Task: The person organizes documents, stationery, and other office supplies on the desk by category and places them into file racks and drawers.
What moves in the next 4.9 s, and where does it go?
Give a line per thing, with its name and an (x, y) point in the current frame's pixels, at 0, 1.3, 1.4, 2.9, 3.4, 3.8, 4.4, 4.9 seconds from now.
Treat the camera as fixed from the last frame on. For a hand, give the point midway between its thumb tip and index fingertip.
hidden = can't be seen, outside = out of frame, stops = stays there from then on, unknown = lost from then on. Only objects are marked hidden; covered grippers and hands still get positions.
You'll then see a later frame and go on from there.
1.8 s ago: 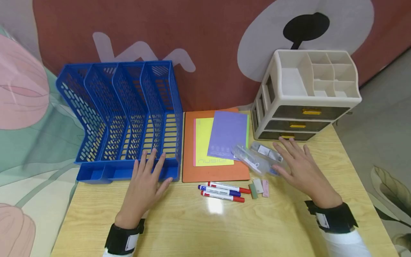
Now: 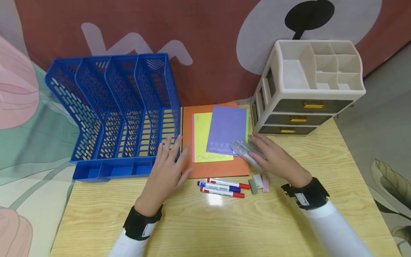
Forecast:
purple notebook with green spine: (228, 131) (229, 130) (229, 130) (224, 130) (224, 128) (223, 127) (217, 124) (217, 122)
clear plastic case: (246, 153) (246, 153) (246, 153) (246, 153) (242, 152) (244, 155) (244, 169) (253, 161)
left hand: (193, 157) (219, 144) (219, 143) (222, 145) (221, 145) (220, 141) (211, 127) (209, 119)
right hand: (251, 146) (244, 127) (243, 126) (242, 120) (244, 118) (240, 119) (232, 117) (228, 119)

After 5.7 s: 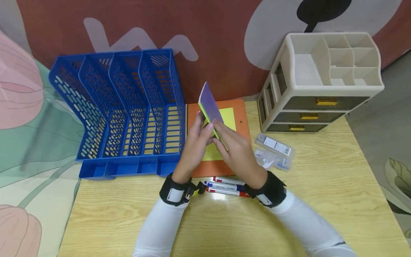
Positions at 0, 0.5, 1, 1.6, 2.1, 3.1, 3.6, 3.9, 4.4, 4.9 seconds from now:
purple notebook with green spine: (212, 111) (205, 117) (201, 121) (198, 121) (185, 118) (134, 114) (136, 105) (143, 102) (151, 96) (161, 95)
left hand: (210, 113) (199, 115) (195, 119) (192, 123) (176, 123) (125, 120) (127, 109) (135, 104) (147, 98) (159, 94)
right hand: (214, 131) (205, 141) (201, 148) (219, 153) (242, 146) (266, 151) (271, 152) (274, 155) (282, 159) (282, 160)

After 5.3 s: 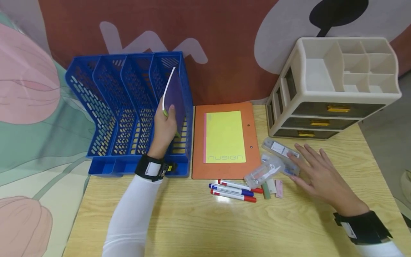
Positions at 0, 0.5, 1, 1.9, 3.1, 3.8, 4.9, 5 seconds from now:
purple notebook with green spine: (175, 98) (177, 95) (178, 96) (180, 101) (180, 106) stops
left hand: (172, 97) (176, 95) (179, 97) (180, 104) (201, 139) (214, 139) (208, 130) (207, 130)
right hand: (290, 165) (293, 168) (293, 166) (285, 163) (258, 147) (250, 137) (246, 133) (247, 133)

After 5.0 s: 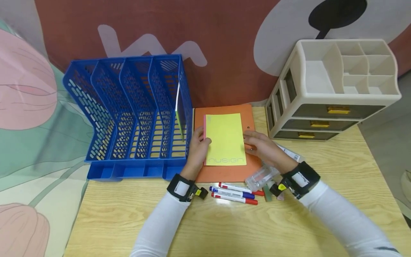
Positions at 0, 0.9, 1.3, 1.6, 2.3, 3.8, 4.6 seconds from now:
yellow notebook with pink spine: (225, 139) (224, 144) (224, 145) (224, 144) (223, 144) (193, 142) (153, 134)
left hand: (207, 132) (209, 132) (213, 133) (214, 130) (217, 139) (189, 145) (149, 138)
right hand: (247, 135) (246, 138) (246, 138) (244, 139) (241, 143) (256, 151) (272, 157)

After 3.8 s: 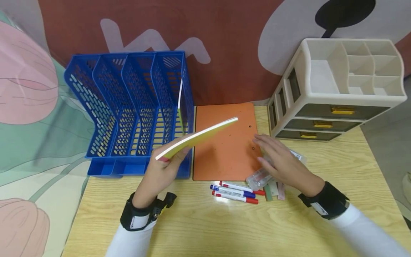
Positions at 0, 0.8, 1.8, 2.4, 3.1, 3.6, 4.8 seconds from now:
yellow notebook with pink spine: (196, 140) (156, 132) (149, 113) (163, 103) (172, 99) (175, 99) (179, 100)
left hand: (191, 144) (151, 136) (149, 119) (164, 112) (174, 107) (177, 104) (189, 105)
right hand: (258, 151) (274, 156) (286, 163) (278, 165) (273, 164) (273, 161) (270, 161)

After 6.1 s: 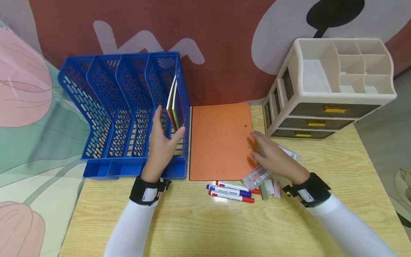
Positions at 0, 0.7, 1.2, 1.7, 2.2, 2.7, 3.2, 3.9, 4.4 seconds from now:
orange clipboard folder: (222, 141) (222, 141) (222, 141) (223, 141) (223, 140) (224, 139) (225, 138) (225, 138) (226, 134)
clear plastic case: (258, 176) (258, 176) (258, 176) (258, 176) (258, 176) (266, 175) (271, 179) (271, 180) (275, 183)
left hand: (173, 116) (199, 144) (217, 146) (218, 149) stops
right hand: (252, 143) (255, 138) (253, 136) (252, 136) (255, 131) (254, 135) (249, 140) (245, 142) (247, 138)

